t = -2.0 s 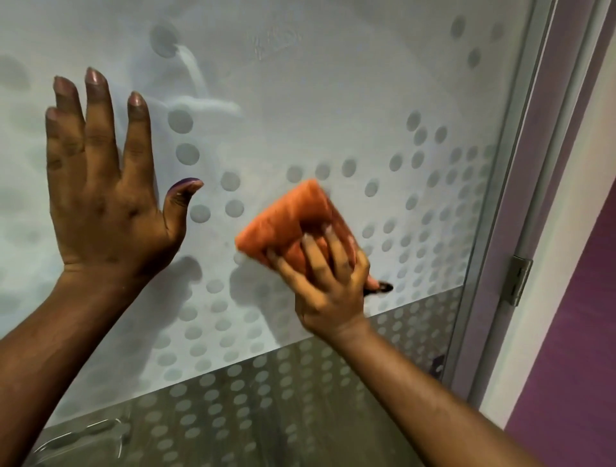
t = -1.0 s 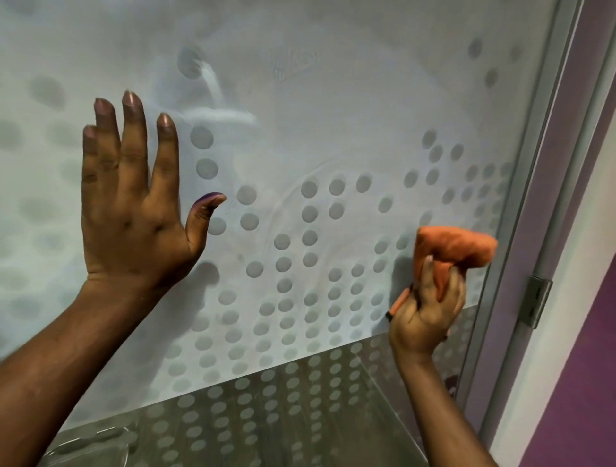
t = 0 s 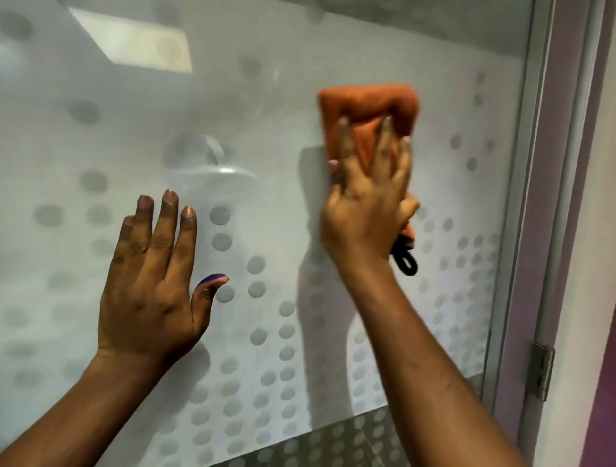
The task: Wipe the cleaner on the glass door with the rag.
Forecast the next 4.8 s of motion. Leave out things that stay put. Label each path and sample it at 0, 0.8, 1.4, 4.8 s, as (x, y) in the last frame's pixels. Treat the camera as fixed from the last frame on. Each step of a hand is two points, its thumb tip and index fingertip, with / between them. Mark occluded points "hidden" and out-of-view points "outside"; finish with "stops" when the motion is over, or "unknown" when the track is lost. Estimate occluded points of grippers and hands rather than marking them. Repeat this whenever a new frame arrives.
orange rag with black trim: (370, 135) (445, 276) (292, 294) hidden
right hand: (339, 166)/(346, 124) (419, 298)/(435, 271) (275, 341)/(264, 308) unknown

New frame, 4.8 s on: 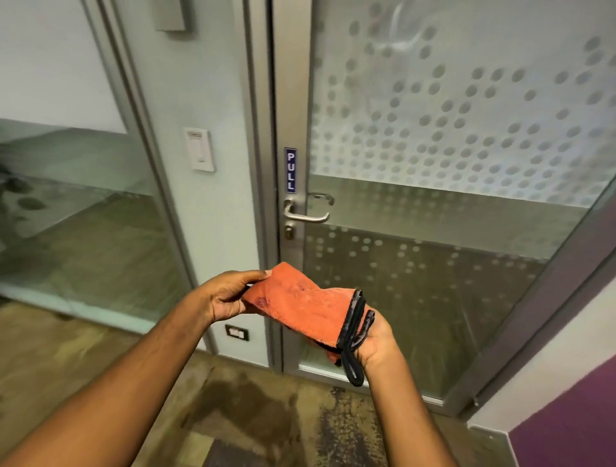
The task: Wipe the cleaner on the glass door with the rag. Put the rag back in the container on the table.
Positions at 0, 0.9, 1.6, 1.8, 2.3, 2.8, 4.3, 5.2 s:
orange rag with black trim: (310, 308) outside outside outside hidden hidden hidden hidden
left hand: (270, 280)/(275, 282) outside outside unknown
right hand: (349, 299)/(329, 300) outside outside outside unknown

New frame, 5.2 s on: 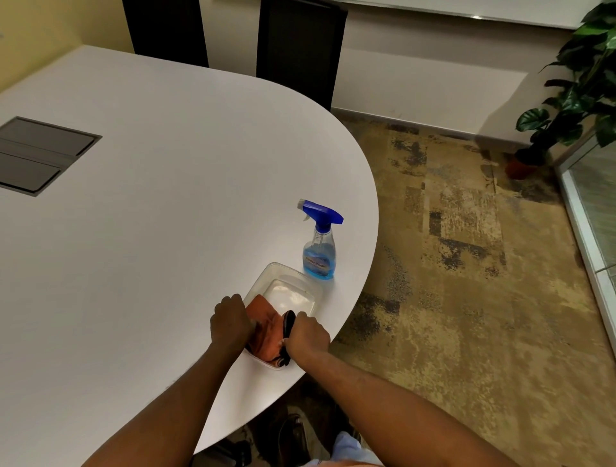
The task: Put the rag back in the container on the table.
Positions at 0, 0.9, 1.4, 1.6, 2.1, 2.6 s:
spray bottle with blue nozzle: (321, 245) (320, 243) (318, 229) (301, 226) (288, 266) (290, 278)
left hand: (259, 323)/(240, 310) (259, 281)/(245, 278) (261, 285)/(247, 281) (261, 283)/(248, 279) (251, 292)/(239, 288) (248, 301)/(237, 291)
right hand: (288, 334)/(298, 323) (315, 244)/(336, 225) (311, 236)/(325, 220) (295, 233)/(311, 214) (278, 274)/(290, 253) (280, 286)/(291, 268)

